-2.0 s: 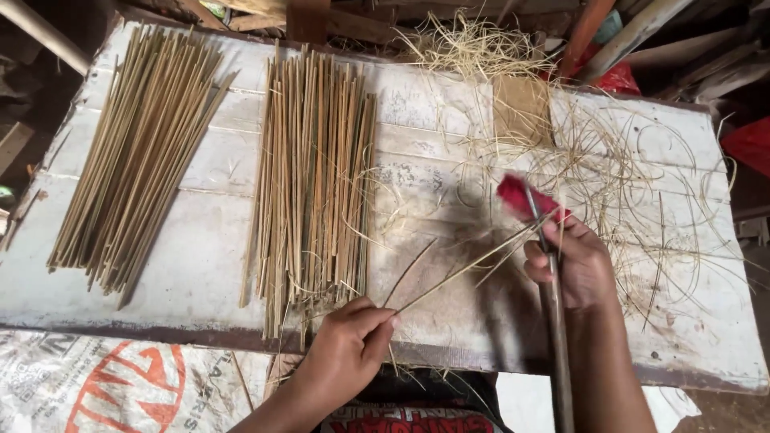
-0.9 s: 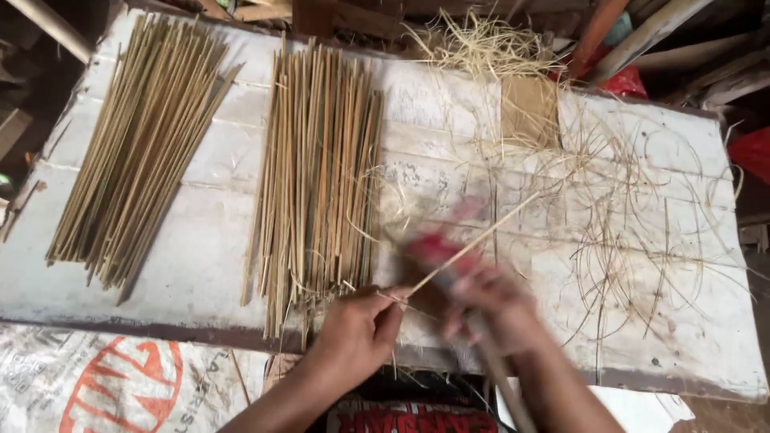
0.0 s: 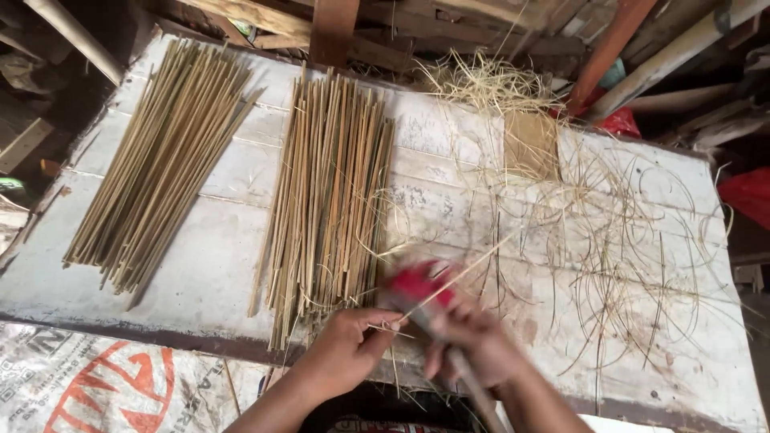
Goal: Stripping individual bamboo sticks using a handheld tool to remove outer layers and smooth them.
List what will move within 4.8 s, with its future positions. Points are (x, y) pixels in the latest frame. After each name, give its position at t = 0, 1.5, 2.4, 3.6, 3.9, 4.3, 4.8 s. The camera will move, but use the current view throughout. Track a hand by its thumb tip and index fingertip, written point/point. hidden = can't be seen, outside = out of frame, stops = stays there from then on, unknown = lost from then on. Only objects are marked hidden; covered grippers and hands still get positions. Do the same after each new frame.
long-handled knife: (460, 364) (488, 335) (393, 241) (538, 315) (470, 351) (579, 326) (587, 322)
thin bamboo stick: (457, 277) (409, 300) (171, 135) hidden hidden hidden hidden
thin bamboo stick: hidden hidden hidden (497, 253) (503, 256) (485, 266) (487, 262)
left hand: (392, 337)/(405, 322) (381, 316)/(389, 316) (184, 133)/(183, 129) (404, 330)/(406, 309) (411, 315)/(422, 302) (388, 332)/(401, 327) (388, 329)/(401, 320)
right hand: (431, 324)/(415, 306) (471, 282)/(472, 282) (346, 181)/(330, 173) (532, 261)/(521, 250) (441, 305)/(431, 298) (566, 277)/(554, 242) (582, 240)/(571, 227)

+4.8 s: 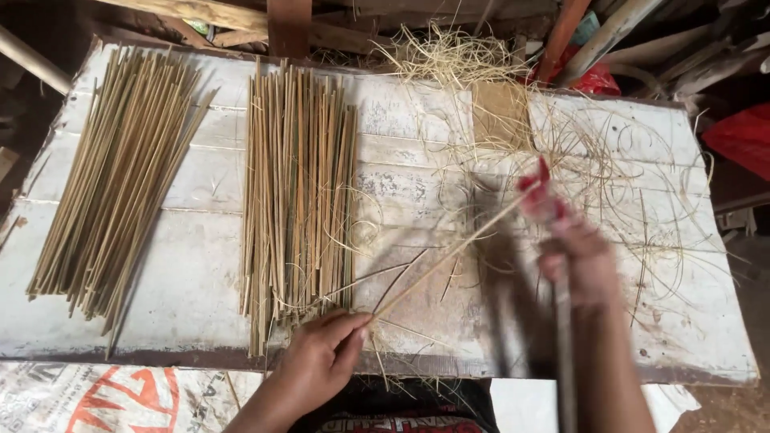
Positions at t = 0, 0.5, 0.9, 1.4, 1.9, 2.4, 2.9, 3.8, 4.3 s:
long-handled knife: (562, 301) (562, 301) (538, 316) (516, 324) (484, 336) (488, 331) (485, 328) (451, 345) (446, 339)
thin bamboo stick: (455, 251) (448, 274) (456, 274) (472, 264) (472, 255) (472, 257) (466, 258) (449, 270) (462, 249)
left hand: (361, 331)/(374, 320) (358, 353)/(367, 335) (359, 347)/(364, 343) (376, 338)/(377, 332) (375, 322)/(378, 323) (371, 320)/(375, 325) (369, 322)/(373, 318) (383, 306)/(384, 311) (382, 298)/(377, 296)
right hand: (549, 217)/(538, 205) (548, 217)/(532, 203) (514, 241)/(511, 252) (496, 264)/(485, 269) (453, 286)/(453, 281) (458, 282)/(450, 269) (461, 276)/(449, 263) (423, 297)/(415, 298) (416, 295)/(411, 292)

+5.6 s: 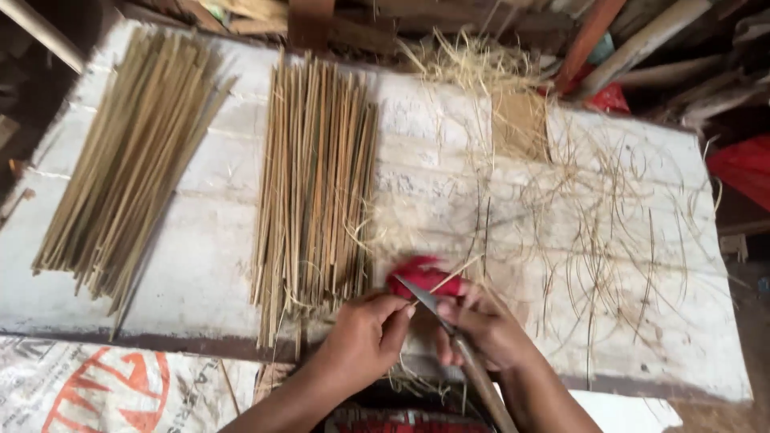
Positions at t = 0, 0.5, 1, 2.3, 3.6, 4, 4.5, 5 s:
long-handled knife: (463, 350) (504, 336) (553, 323) (514, 332) (553, 318) (505, 331) (547, 316) (539, 306)
thin bamboo stick: (433, 289) (430, 304) (429, 239) (464, 272) (452, 287) (458, 272) (450, 264) (463, 271)
left hand: (409, 314)/(413, 322) (407, 328)/(409, 338) (407, 279)/(406, 299) (375, 322)/(381, 316) (384, 342)/(385, 349) (390, 335)/(393, 343) (382, 329)/(389, 332) (395, 327)/(400, 329)
right hand: (438, 308)/(436, 336) (488, 279)/(470, 265) (557, 264)/(536, 225) (509, 274)/(501, 275) (532, 236)/(518, 220) (478, 267)/(477, 266) (529, 267)/(522, 249) (525, 232)/(524, 235)

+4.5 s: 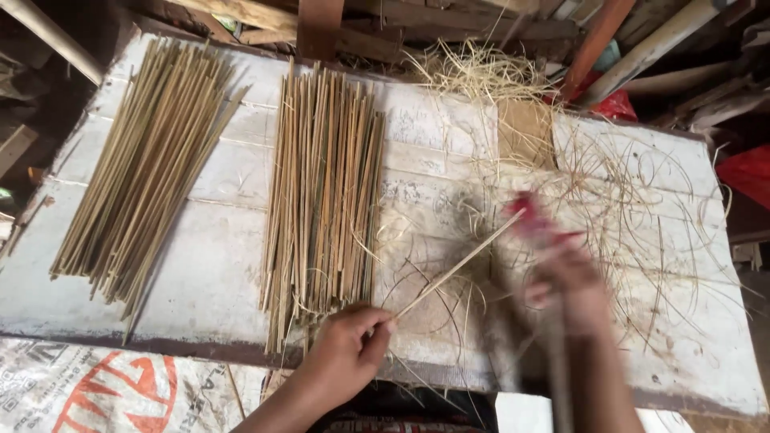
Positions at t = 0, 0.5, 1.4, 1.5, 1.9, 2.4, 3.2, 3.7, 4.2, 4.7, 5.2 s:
long-handled knife: (555, 319) (546, 308) (523, 325) (580, 292) (554, 314) (581, 297) (523, 331) (542, 319) (580, 311) (477, 330) (568, 275)
thin bamboo stick: (457, 267) (470, 274) (448, 273) (457, 268) (456, 277) (455, 274) (458, 270) (455, 279) (438, 289) (449, 268) (368, 270)
left hand: (389, 332)/(396, 334) (403, 329)/(407, 331) (390, 319)/(394, 325) (381, 327)/(391, 331) (398, 328)/(413, 324) (380, 337)/(389, 334) (380, 327)/(384, 329) (362, 348)/(372, 344) (341, 351)/(346, 356) (357, 325)/(365, 325) (262, 352)/(265, 350)
right hand: (536, 270)/(528, 252) (531, 235)/(531, 238) (482, 260)/(470, 235) (578, 211)/(568, 184) (528, 224)/(512, 218) (578, 212)/(569, 195) (491, 261)/(490, 257) (530, 254)/(517, 240) (567, 232)/(564, 227) (454, 284)/(443, 280) (569, 209)/(555, 188)

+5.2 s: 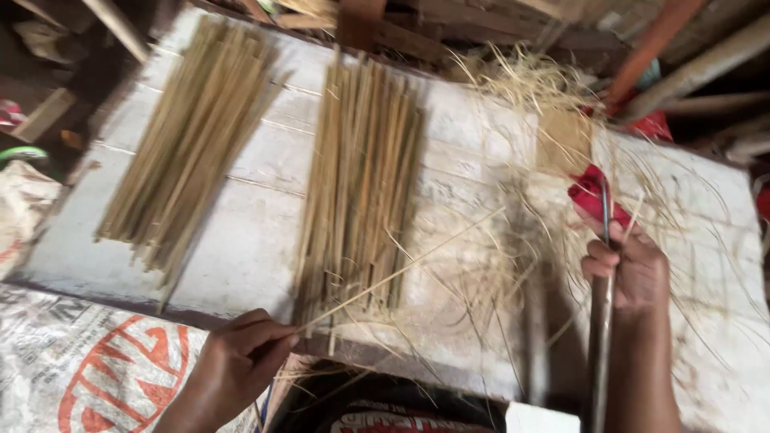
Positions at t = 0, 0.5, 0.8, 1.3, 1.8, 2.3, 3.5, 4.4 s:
long-handled knife: (603, 295) (397, 228) (398, 224) (544, 275) (563, 333) (558, 345) (490, 369) (619, 342)
thin bamboo stick: hidden hidden hidden hidden hidden hidden (489, 280) (526, 290)
left hand: (294, 339)/(297, 337) (198, 234)/(196, 240) (192, 227)/(188, 225) (278, 179)/(273, 171) (365, 214)/(328, 206) (340, 211)/(339, 233) (427, 317)/(439, 315) (413, 343)/(421, 345)
right hand: (612, 228)/(598, 206) (335, 157)/(330, 152) (353, 165)/(337, 160) (539, 233)/(508, 202) (560, 301)/(551, 280) (551, 308)/(545, 302) (458, 321)/(446, 306) (617, 259)/(612, 266)

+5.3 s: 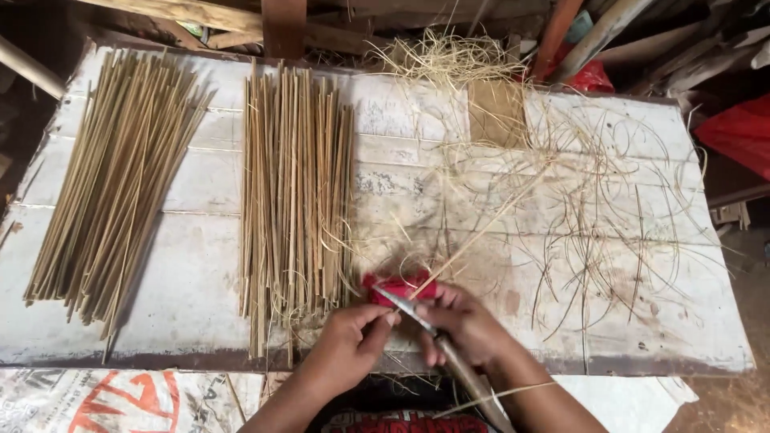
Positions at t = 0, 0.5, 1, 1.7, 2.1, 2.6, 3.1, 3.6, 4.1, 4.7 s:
long-handled knife: (449, 352) (622, 275) (632, 305) (504, 323) (572, 302) (557, 311) (507, 324) (489, 324) (457, 330) (454, 341)
thin bamboo stick: (467, 247) (454, 235) (448, 240) (441, 246) (452, 282) (460, 271) (459, 249) (439, 252) (434, 250) (419, 259)
bunch of curly bamboo shavings: (445, 247) (436, 264) (461, 75) (446, 49) stops
left hand: (393, 323)/(404, 326) (437, 334)/(408, 256) (460, 82)/(452, 93) (407, 281)/(419, 271) (360, 354)/(367, 349) (366, 331)/(369, 330) (373, 337)/(388, 324) (362, 341)/(370, 341) (364, 342)/(380, 320) (363, 329)/(383, 326)
right hand: (414, 312)/(407, 317) (642, 204)/(631, 177) (657, 250)/(641, 223) (490, 264)/(498, 270) (570, 224)/(566, 218) (536, 237)/(522, 221) (471, 256)/(470, 251) (449, 261)/(451, 260) (426, 284)/(413, 283) (416, 293)/(404, 277)

